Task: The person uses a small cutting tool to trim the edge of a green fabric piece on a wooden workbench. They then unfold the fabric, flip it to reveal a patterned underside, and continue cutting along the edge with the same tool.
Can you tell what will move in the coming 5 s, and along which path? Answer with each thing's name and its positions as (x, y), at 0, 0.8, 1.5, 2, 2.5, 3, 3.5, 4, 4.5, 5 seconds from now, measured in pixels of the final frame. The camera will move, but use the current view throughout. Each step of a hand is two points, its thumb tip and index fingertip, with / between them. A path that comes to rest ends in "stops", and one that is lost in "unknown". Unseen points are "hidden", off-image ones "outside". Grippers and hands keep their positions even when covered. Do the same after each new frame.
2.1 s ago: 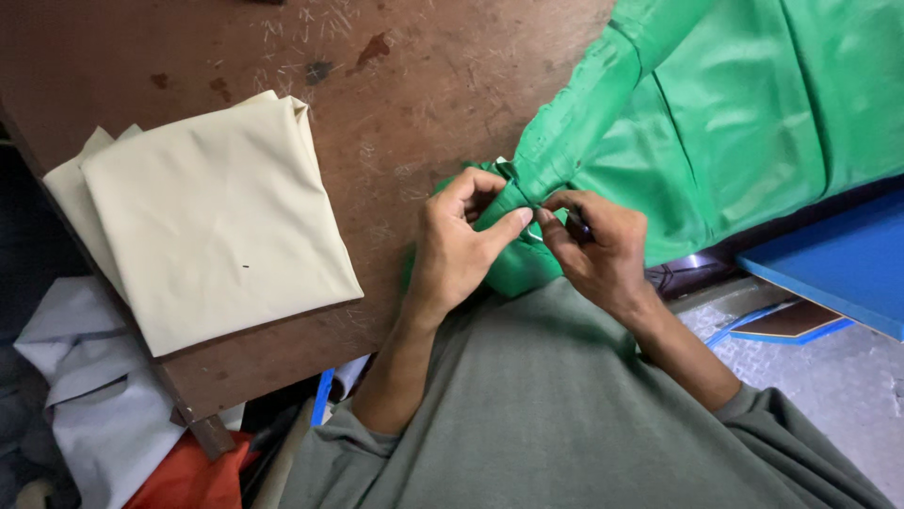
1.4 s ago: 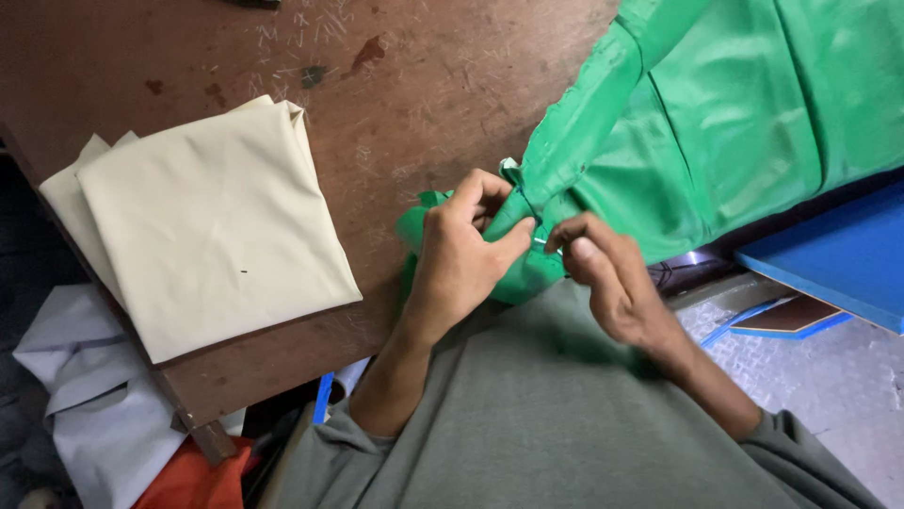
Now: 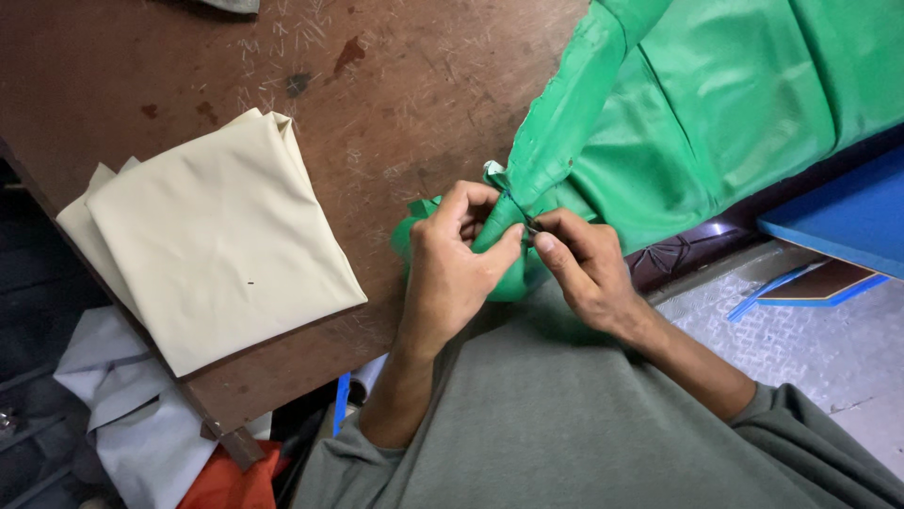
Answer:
small dark thread snips: (534, 232) (534, 223) (527, 229) (528, 226) (529, 224) (534, 221) (530, 224) (528, 227) (543, 228) (562, 225)
left hand: (520, 224)/(501, 205) (522, 227)/(506, 206) (512, 226)/(499, 207) (504, 226)/(491, 206) (517, 232)/(506, 214) (523, 234)/(509, 213) (518, 234)/(506, 216) (515, 235)/(504, 215) (503, 243)/(495, 216) (500, 237)/(494, 215)
right hand: (541, 237)/(534, 235) (544, 230)/(539, 251) (536, 235)/(528, 246) (540, 235)/(532, 244) (538, 234)/(524, 236) (542, 230)/(534, 241) (538, 235)/(529, 239) (539, 238)/(531, 247) (555, 230)/(545, 237) (524, 220)/(532, 193)

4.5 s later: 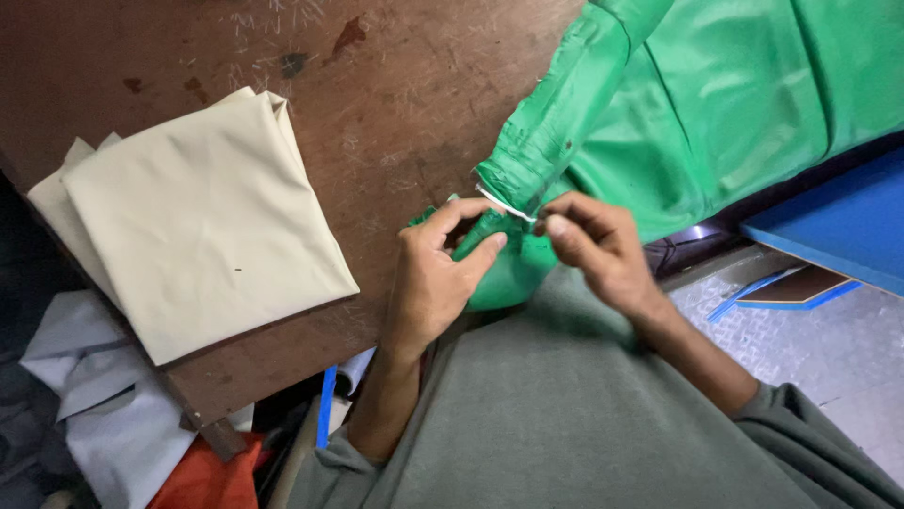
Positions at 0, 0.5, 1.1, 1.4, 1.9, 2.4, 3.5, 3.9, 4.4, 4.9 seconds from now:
green vinyl fabric with patterned underside: (713, 113) (709, 108) (664, 86) (645, 73) (631, 79) (612, 78) (612, 78) (612, 78) (614, 71) (645, 43)
small dark thread snips: (541, 223) (561, 221) (554, 29) (611, 91) (629, 124) (639, 125) (612, 154) (613, 154) (610, 142) (623, 120)
white piping cord: (506, 206) (502, 196) (515, 106) (472, 152) stops
left hand: (502, 236)/(495, 209) (499, 230)/(494, 208) (333, 35)/(314, 5) (377, 151)/(334, 142) (337, 213)/(332, 227) (415, 197)/(407, 183) (411, 166)/(393, 142) (410, 166)/(396, 143) (355, 202)/(320, 198) (496, 148)/(494, 145)
right hand: (553, 225)/(543, 232) (523, 214)/(532, 188) (518, 35)/(526, 12) (595, 93)/(613, 65) (618, 119)/(630, 97) (629, 121)/(639, 99) (606, 157)/(615, 131) (605, 160)/(615, 131) (600, 144)/(611, 113) (609, 120)/(621, 92)

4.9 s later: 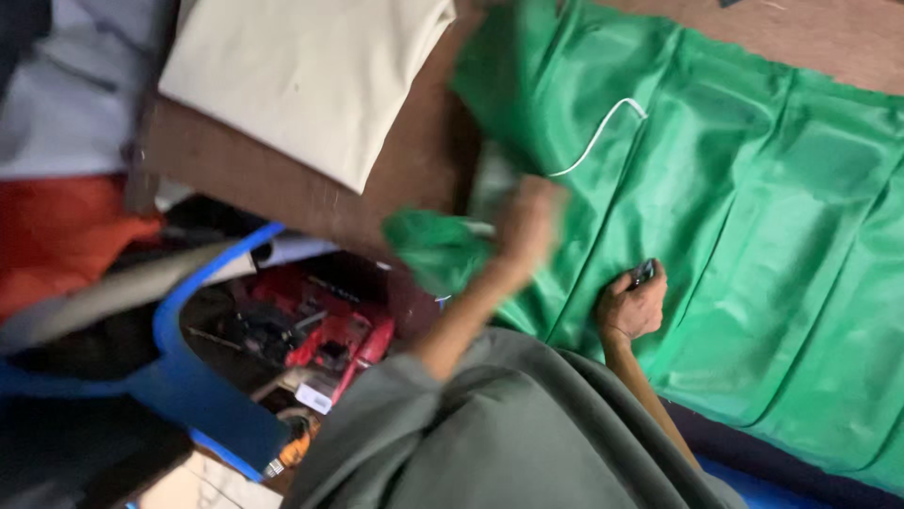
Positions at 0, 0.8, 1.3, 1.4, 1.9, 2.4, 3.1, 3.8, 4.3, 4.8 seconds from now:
green vinyl fabric with patterned underside: (706, 240) (708, 240) (709, 244) (745, 245) stops
small dark thread snips: (643, 274) (646, 273) (622, 269) (616, 272) (606, 280) (604, 289) stops
left hand: (546, 203)/(546, 200) (580, 241)/(582, 204) (360, 144)/(338, 124) (425, 163)/(418, 141) (462, 174)/(463, 148) (461, 183)/(462, 154) stops
right hand: (634, 265)/(660, 255) (638, 265)/(663, 255) (613, 267)/(638, 255) (607, 268)/(634, 256) (597, 279)/(623, 268) (598, 286)/(620, 277) (606, 287)/(631, 276) stops

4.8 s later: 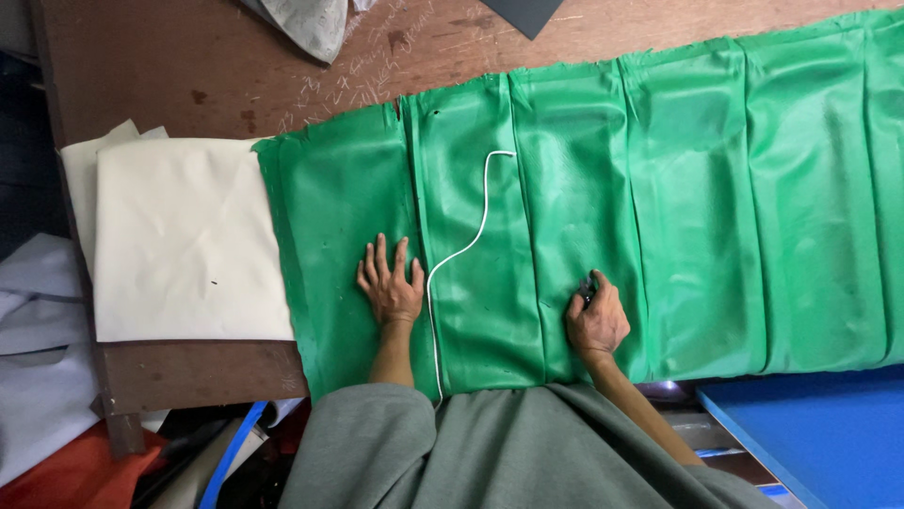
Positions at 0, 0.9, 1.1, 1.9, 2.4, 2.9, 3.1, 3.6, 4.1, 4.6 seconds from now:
small dark thread snips: (588, 288) (591, 287) (591, 286) (588, 286) (583, 289) (571, 288) (567, 286) (556, 280) (547, 275) (542, 258)
left hand: (415, 261)/(403, 237) (417, 260)/(404, 236) (418, 260)/(405, 236) (414, 258)/(401, 234) (409, 259)/(397, 235) (400, 257)/(389, 235) (397, 256)/(387, 234) (388, 251)/(377, 230) (382, 246)/(372, 225) (378, 221)/(369, 199)
right hand: (581, 288)/(595, 269) (583, 286)/(599, 266) (584, 287)/(601, 265) (582, 283)/(596, 265) (576, 286)/(592, 267) (562, 292)/(581, 268) (558, 291)/(577, 269) (548, 287)/(566, 265) (537, 282)/(557, 259) (532, 263)/(553, 243)

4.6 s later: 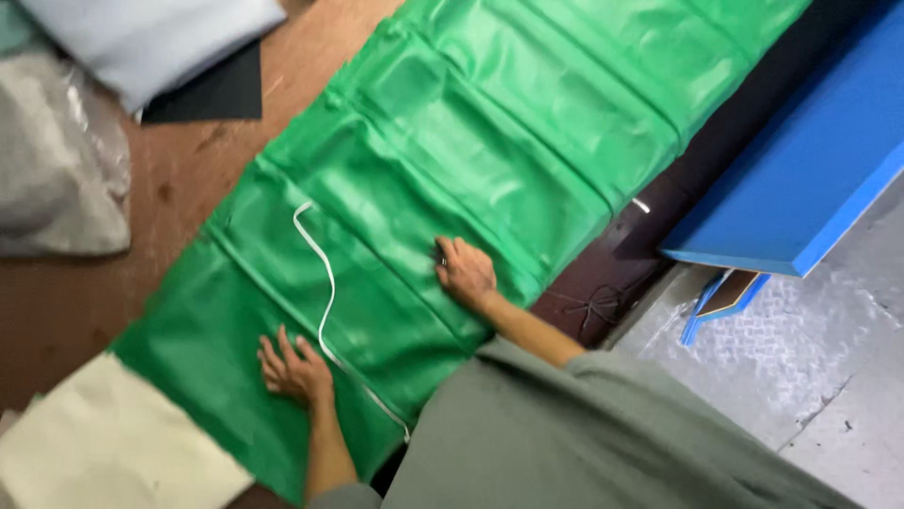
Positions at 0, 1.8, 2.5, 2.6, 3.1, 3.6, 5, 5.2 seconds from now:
green vinyl fabric with patterned underside: (501, 156) (467, 155) (421, 165) stops
small dark thread snips: (441, 256) hidden (507, 217) (506, 218) (520, 213) (523, 207) (482, 217) (490, 215)
left hand: (296, 331)/(276, 320) (262, 233)/(241, 219) (414, 227)/(413, 232) (412, 229)/(414, 231) (420, 229)/(421, 229) (421, 245)/(421, 243) (387, 269)/(388, 265) (394, 269)/(394, 266)

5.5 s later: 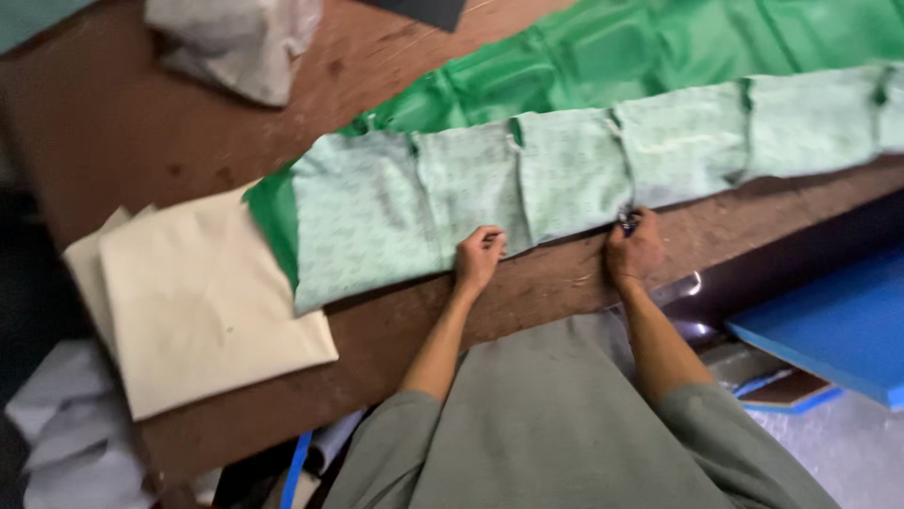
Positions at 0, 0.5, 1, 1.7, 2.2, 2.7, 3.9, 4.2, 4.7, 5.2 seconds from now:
left hand: (504, 231)/(504, 228) (515, 229)/(514, 225) (518, 228)/(517, 223) (517, 228)/(518, 223) (510, 230)/(511, 226) (507, 229)/(508, 227) (510, 230)/(511, 226) (511, 230)/(512, 227) (512, 231)/(512, 226) (485, 211)/(484, 206)

